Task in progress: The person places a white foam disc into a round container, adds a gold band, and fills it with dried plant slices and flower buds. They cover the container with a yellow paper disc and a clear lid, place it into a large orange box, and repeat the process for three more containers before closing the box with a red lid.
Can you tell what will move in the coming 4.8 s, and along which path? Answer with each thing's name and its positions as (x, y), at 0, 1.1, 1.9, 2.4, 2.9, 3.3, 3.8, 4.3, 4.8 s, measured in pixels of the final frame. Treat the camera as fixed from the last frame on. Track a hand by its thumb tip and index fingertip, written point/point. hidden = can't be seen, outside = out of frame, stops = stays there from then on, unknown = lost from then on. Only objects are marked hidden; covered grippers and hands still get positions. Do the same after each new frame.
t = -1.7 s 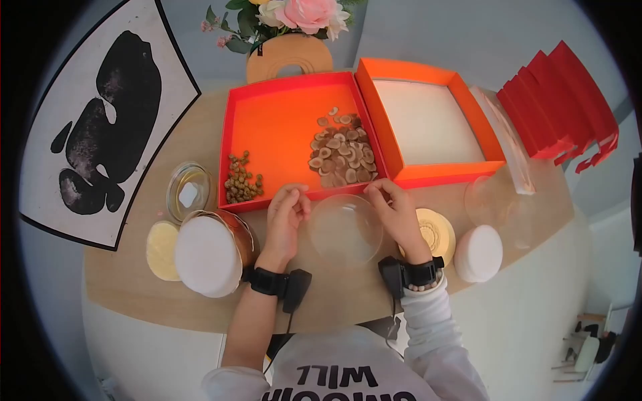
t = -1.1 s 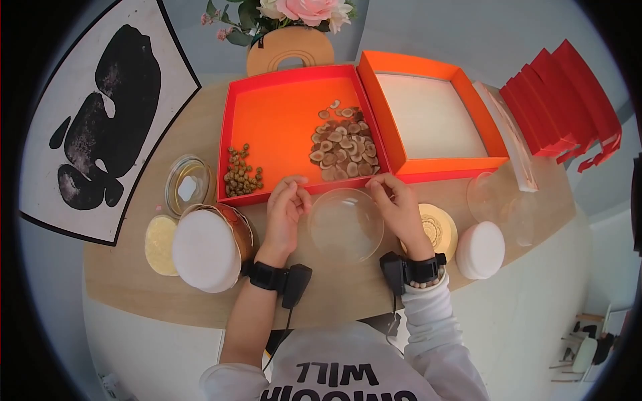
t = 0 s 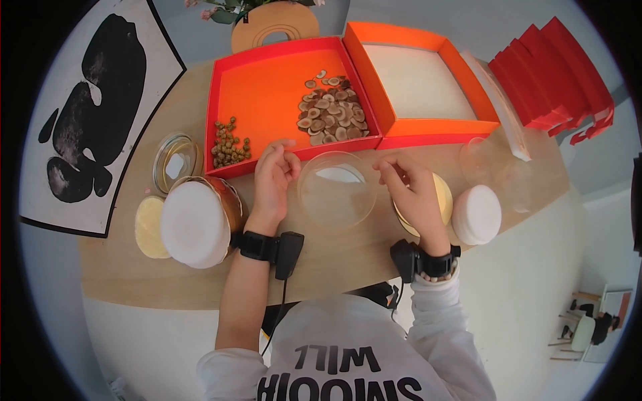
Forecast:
clear round plastic container: (337, 189) (337, 189) (347, 180) (336, 170) (334, 170) (329, 173) (333, 173) (335, 172) (333, 167)
small white foam disc: (483, 214) (483, 214) (483, 214) (483, 214) (439, 137) (322, 173) (327, 177) stops
left hand: (276, 146)/(292, 144) outside/(405, 389) (287, 165)/(290, 150) (298, 163)/(310, 142) (304, 170)/(306, 143) (296, 166)/(301, 142) (301, 169)/(303, 148) (302, 166)/(308, 146) (302, 164)/(304, 143)
right hand: (383, 166)/(379, 168) (411, 12)/(397, 15) (384, 170)/(381, 155) (399, 206)/(415, 172) (453, 145)/(451, 123) (336, 152)/(339, 124) (213, 253)/(180, 226) (207, 251)/(182, 221) (206, 196)/(214, 180)

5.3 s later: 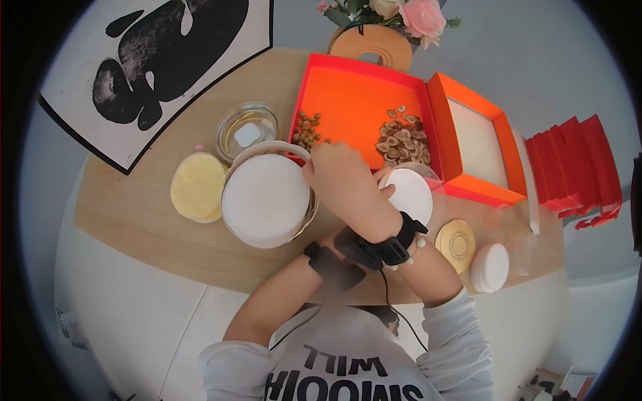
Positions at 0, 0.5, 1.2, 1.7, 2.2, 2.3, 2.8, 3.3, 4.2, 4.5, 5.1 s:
clear round plastic container: (411, 195) (412, 194) (412, 194) (410, 199) (411, 197) (410, 197) (411, 197) (413, 197) (412, 196) (412, 196) (417, 183)
gold paper band: (270, 191) (268, 192) (262, 185) (420, 167) (424, 191) (420, 192) (416, 192) (407, 197) (408, 195) (409, 195) (415, 182)
bunch of large white foam discs: (265, 200) (265, 200) (265, 200) (265, 200) (265, 200) (265, 200) (265, 200) (265, 200) (276, 204) (274, 203) (338, 166)
left hand: (390, 187)/(392, 170) (393, 190)/(390, 171) (394, 188)/(392, 169) (387, 182)/(392, 170) (385, 177)/(392, 166) (388, 181)/(390, 167) (388, 188)/(386, 166) (397, 194)/(388, 165) (398, 191)/(390, 168) (394, 192)/(387, 169) (388, 203)/(387, 181)
right hand: (316, 165)/(318, 168) (315, 164)/(322, 165) (316, 158)/(318, 156) (467, 166)/(461, 158) (469, 189)/(470, 178) (462, 187)/(464, 176) (449, 186)/(453, 169) (439, 188)/(441, 159) (304, 235)/(288, 215) (305, 228)/(290, 208) (397, 211)/(383, 173)

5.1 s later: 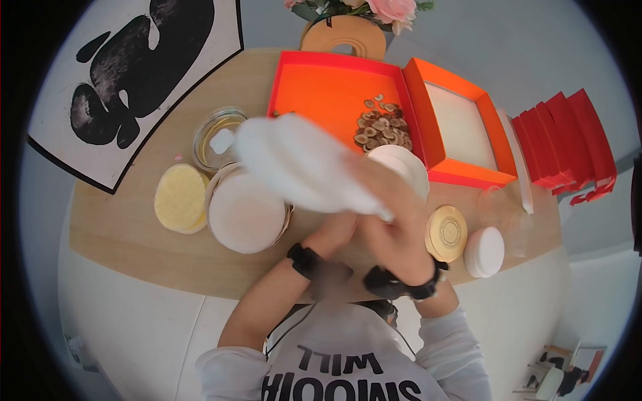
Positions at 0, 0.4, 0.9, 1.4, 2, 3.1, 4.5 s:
clear round plastic container: (397, 172) (386, 188) (388, 183) (390, 181) (394, 190) (393, 190) (354, 164)
gold paper band: (398, 171) (386, 187) (389, 181) (390, 179) (395, 189) (394, 189) (354, 163)
bunch of large white foam discs: (304, 165) (412, 184) (390, 182) (384, 170) (392, 188) (390, 189) (351, 164)
left hand: (368, 196)/(367, 173) (365, 174)/(365, 157) (368, 179)/(357, 155) (358, 172)/(360, 155) (377, 191)/(368, 161) (368, 186)/(361, 159) (312, 158)/(338, 147)
right hand: (372, 206)/(349, 168) (431, 220)/(428, 198) (399, 193)/(397, 178) (392, 201)/(384, 181) (391, 203)/(382, 177) (394, 193)/(406, 148) (378, 142)/(390, 121)

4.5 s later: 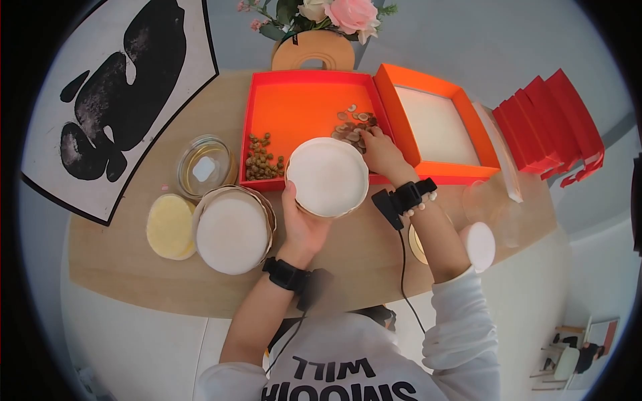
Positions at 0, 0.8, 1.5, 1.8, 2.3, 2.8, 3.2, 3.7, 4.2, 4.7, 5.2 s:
clear round plastic container: (327, 179) (333, 182) (339, 185) (338, 183) (331, 180) (330, 181) (329, 181) (328, 181) (330, 181) (314, 175) (315, 175)
gold paper band: (327, 178) (333, 181) (339, 183) (338, 181) (331, 179) (330, 180) (329, 180) (328, 180) (330, 180) (314, 174) (315, 174)
bunch of large white foam discs: (327, 178) (333, 181) (338, 184) (337, 182) (331, 179) (330, 180) (329, 180) (328, 180) (330, 180) (314, 174) (315, 174)
few dried plant slices: hidden (370, 134) (340, 171) (344, 171) (340, 170) (339, 169) (339, 169) (339, 169) (337, 170) (321, 164) (323, 162)
pinch of dried plant slices: hidden hidden hidden hidden hidden hidden (365, 149) (352, 143) (349, 169) (336, 162) (338, 162)
right hand: (353, 153)/(363, 130) (371, 139)/(372, 133) (341, 159)/(340, 154) (345, 159)/(344, 156) (366, 127)/(365, 119) (363, 162)/(369, 151) (367, 149)/(371, 144) (354, 145)/(354, 150) (354, 163)/(354, 160) (350, 162)/(346, 146) (345, 168)/(342, 157)

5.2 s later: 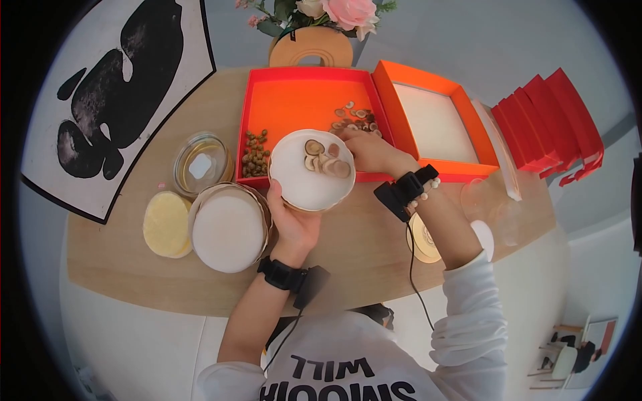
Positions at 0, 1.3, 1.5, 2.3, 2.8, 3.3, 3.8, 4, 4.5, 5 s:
clear round plastic container: (312, 171) (318, 174) (318, 174) (317, 174) (317, 174) (299, 169) (294, 168) (293, 167) (287, 166) (297, 166)
gold paper band: (312, 170) (318, 173) (318, 173) (317, 173) (317, 173) (299, 168) (294, 167) (293, 166) (287, 166) (297, 165)
bunch of large white foam discs: (312, 170) (318, 173) (318, 173) (317, 173) (317, 173) (298, 168) (293, 167) (292, 165) (286, 165) (296, 165)
few dried plant slices: (320, 158) (325, 162) (325, 161) (322, 161) (320, 161) (302, 156) (297, 155) (296, 154) (290, 153) (300, 153)
pinch of dried plant slices: (335, 158) (341, 163) (342, 163) (339, 167) (338, 170) (319, 154) (315, 152) (314, 151) (307, 149) (318, 151)
pinch of round dried plant slices: hidden hidden hidden (370, 137) (330, 156) (321, 160) (317, 159) (316, 157) (310, 155) (320, 158)
right hand: (342, 164)/(340, 153) (364, 167)/(365, 152) (368, 165)/(366, 152) (371, 139)/(374, 136) (333, 152)/(336, 149) (342, 158)/(336, 148) (346, 163)/(354, 163) (340, 154)/(342, 152) (344, 166)/(344, 164) (343, 148)/(336, 132)

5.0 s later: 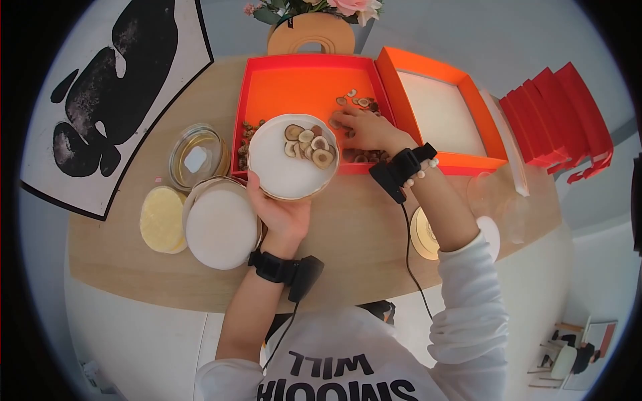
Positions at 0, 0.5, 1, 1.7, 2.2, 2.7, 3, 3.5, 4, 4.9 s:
dried plant slice: hidden hidden (363, 124) (325, 144) (313, 140) (312, 139) (312, 139) (313, 140) stops
right hand: (345, 138)/(338, 122) (361, 131)/(354, 122) (366, 127)/(372, 125) (331, 141)/(337, 143) (326, 159)/(323, 152) (331, 145)/(335, 142) (329, 151)/(337, 152) (343, 159)/(353, 160) (345, 123)/(341, 109) (379, 150)/(371, 137)

